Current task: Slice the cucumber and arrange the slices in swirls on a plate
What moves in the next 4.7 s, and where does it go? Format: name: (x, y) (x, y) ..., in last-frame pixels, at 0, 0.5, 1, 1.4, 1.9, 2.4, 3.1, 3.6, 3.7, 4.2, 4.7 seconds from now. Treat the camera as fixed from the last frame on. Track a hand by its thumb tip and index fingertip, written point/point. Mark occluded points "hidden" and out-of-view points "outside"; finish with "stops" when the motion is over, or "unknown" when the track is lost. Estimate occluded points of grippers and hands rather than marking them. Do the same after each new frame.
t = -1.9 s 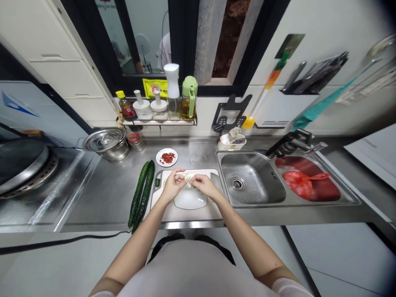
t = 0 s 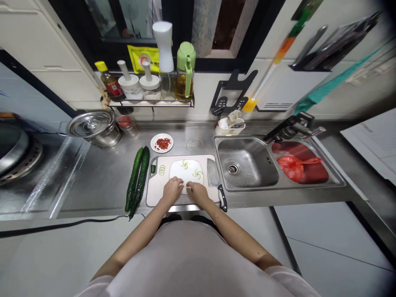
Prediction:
thin cucumber slice: (161, 173) (161, 173) (161, 173) (161, 173) (161, 173) (162, 172) (176, 162) stops
left hand: (182, 185)/(183, 183) (182, 185)/(183, 183) (182, 186)/(184, 184) (183, 186)/(184, 184) (167, 176)/(165, 169) (161, 173)/(162, 173) (176, 159)/(174, 157) (179, 159)/(177, 158) (180, 158)/(178, 156) (178, 158)/(179, 156) (175, 157)/(176, 154)
right hand: (189, 188)/(187, 187) (188, 190)/(186, 190) (189, 190)/(186, 189) (190, 190)/(186, 190) (193, 183)/(190, 181) (193, 183)/(190, 183) (182, 159)/(181, 158) (181, 158)/(181, 162) (181, 156)/(182, 160) (181, 154)/(182, 158) (181, 158)/(181, 160)

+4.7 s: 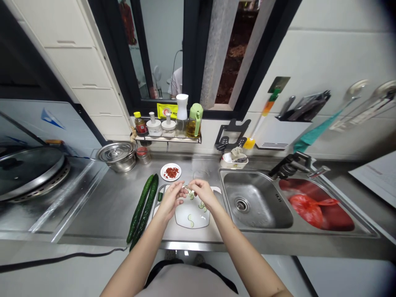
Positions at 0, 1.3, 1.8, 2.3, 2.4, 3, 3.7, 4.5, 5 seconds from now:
thin cucumber slice: (186, 188) (186, 191) (190, 212) (189, 218) stops
left hand: (184, 184)/(184, 182) (187, 191)/(184, 181) (189, 212)/(188, 211) (186, 220)/(188, 220) (186, 220)/(188, 219) (185, 220)/(187, 220) (189, 217)/(186, 219) stops
right hand: (189, 185)/(189, 188) (186, 191)/(188, 195) (192, 209)/(192, 210) (193, 217)/(192, 218) (193, 217)/(192, 218) (192, 217)/(192, 218) (197, 218)/(198, 219) stops

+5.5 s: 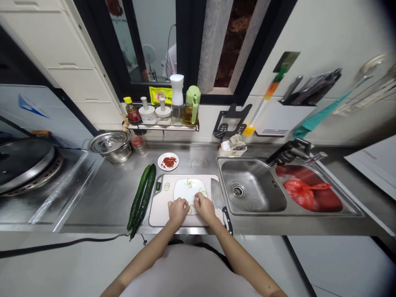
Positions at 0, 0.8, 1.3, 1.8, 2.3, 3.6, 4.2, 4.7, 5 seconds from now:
thin cucumber slice: (166, 188) (166, 188) (167, 187) (178, 183) (182, 183) (182, 178) (180, 180) (180, 190) (179, 191)
left hand: (187, 205)/(187, 208) (166, 186)/(164, 186) (167, 187)/(167, 186) (178, 181)/(176, 178) (180, 178)/(178, 177) (183, 178)/(179, 170) (181, 180)/(179, 172) (178, 187)/(179, 185) (175, 190)/(178, 188)
right hand: (197, 200)/(195, 197) (204, 199)/(203, 198) (203, 199)/(202, 200) (194, 186)/(193, 188) (185, 181)/(185, 184) (183, 181)/(184, 185) (182, 182)/(183, 186) (180, 190)/(181, 193) (180, 193)/(180, 196)

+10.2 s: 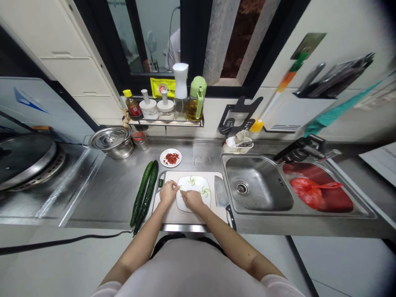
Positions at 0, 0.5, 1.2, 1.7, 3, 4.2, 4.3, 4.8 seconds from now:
thin cucumber slice: (170, 182) (170, 182) (170, 182) (181, 175) (185, 168) (184, 172) (184, 172) (182, 182)
left hand: (178, 186)/(176, 186) (168, 184)/(167, 182) (169, 184)/(169, 181) (181, 175)/(177, 170) (186, 168)/(182, 161) (185, 171)/(183, 167) (184, 172)/(182, 169) (181, 181)/(178, 180)
right hand: (183, 194)/(182, 193) (190, 190)/(188, 187) (194, 193)/(192, 191) (194, 177)/(192, 175) (188, 173)/(188, 175) (185, 174)/(186, 177) (185, 175)/(186, 177) (183, 180)/(185, 182)

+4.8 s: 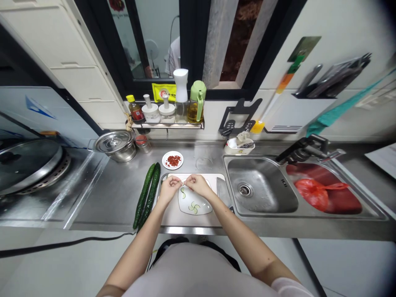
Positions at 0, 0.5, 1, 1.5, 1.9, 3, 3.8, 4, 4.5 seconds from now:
thin cucumber slice: (184, 183) (183, 191) stops
left hand: (183, 182)/(180, 181) (179, 191)/(179, 190) (178, 194)/(179, 192) (178, 193)/(179, 191) (178, 193)/(179, 191) (182, 192)/(180, 192) stops
right hand: (184, 182)/(187, 184) (186, 190)/(185, 191) (186, 190)/(185, 191) (186, 190)/(185, 191) (186, 190)/(186, 191) (186, 190)/(187, 190) (190, 188)/(190, 189) (198, 182)/(198, 185) unknown

